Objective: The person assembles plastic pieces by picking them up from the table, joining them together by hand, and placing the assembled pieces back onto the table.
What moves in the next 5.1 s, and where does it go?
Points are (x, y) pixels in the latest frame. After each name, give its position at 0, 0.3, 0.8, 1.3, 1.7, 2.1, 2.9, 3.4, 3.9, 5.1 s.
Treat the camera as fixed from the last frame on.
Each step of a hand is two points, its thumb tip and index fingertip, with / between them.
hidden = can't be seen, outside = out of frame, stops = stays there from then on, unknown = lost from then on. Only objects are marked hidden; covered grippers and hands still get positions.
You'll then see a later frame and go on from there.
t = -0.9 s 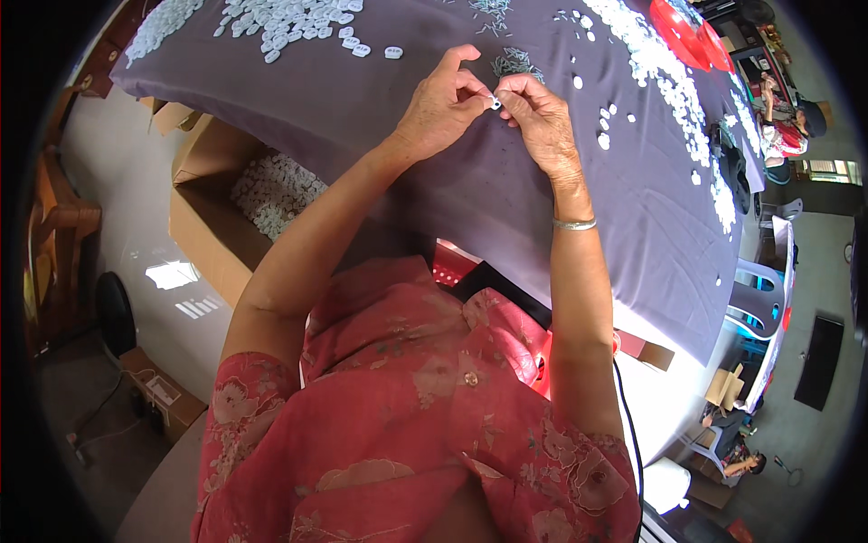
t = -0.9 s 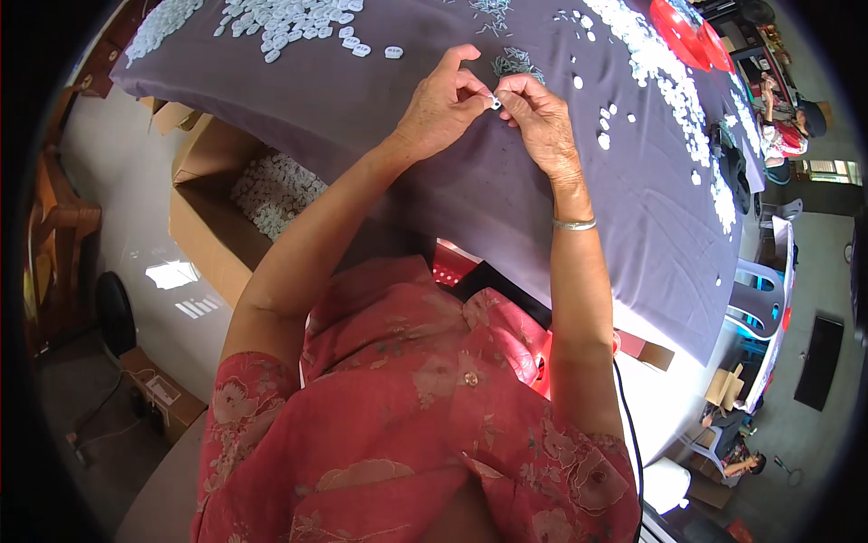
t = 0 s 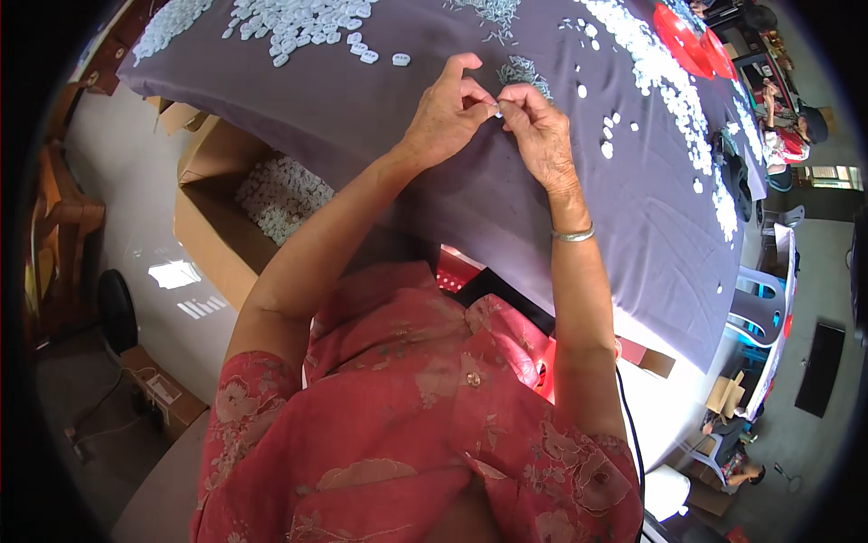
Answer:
white oval plastic cap: (606, 151) (606, 151) (606, 151) (606, 151) (606, 151) (606, 151) (606, 151) (606, 151) hidden (542, 104)
left hand: (494, 107)/(479, 67) (490, 104)/(478, 65) (488, 105)/(474, 68) (487, 109)/(488, 82) (476, 94)/(480, 81) (479, 84)/(480, 75) (498, 102)/(497, 92) (487, 103)/(493, 94) (486, 103)/(482, 76) (498, 110)/(497, 81)
right hand: (506, 105)/(503, 102) (519, 102)/(510, 95) (502, 111)/(499, 110) (505, 117)/(502, 115) (506, 113)/(500, 115) (508, 114)/(503, 116) (504, 110)/(500, 109) (502, 111)/(495, 109) (568, 123)/(567, 120) (549, 103)/(543, 97)

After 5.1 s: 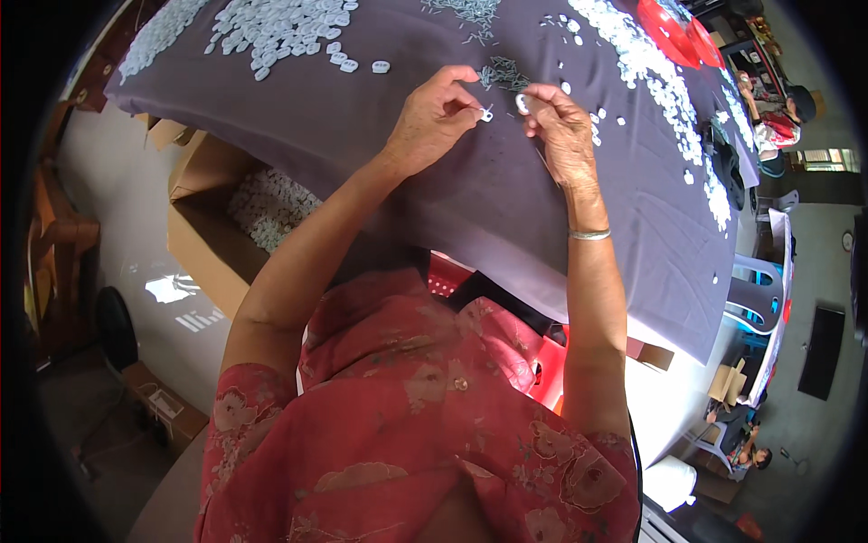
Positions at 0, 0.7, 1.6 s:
white oval plastic cap: (522, 103) (498, 106) (490, 111)
right hand: (531, 101)/(524, 96) (506, 102)/(501, 95) (498, 106)/(495, 100)

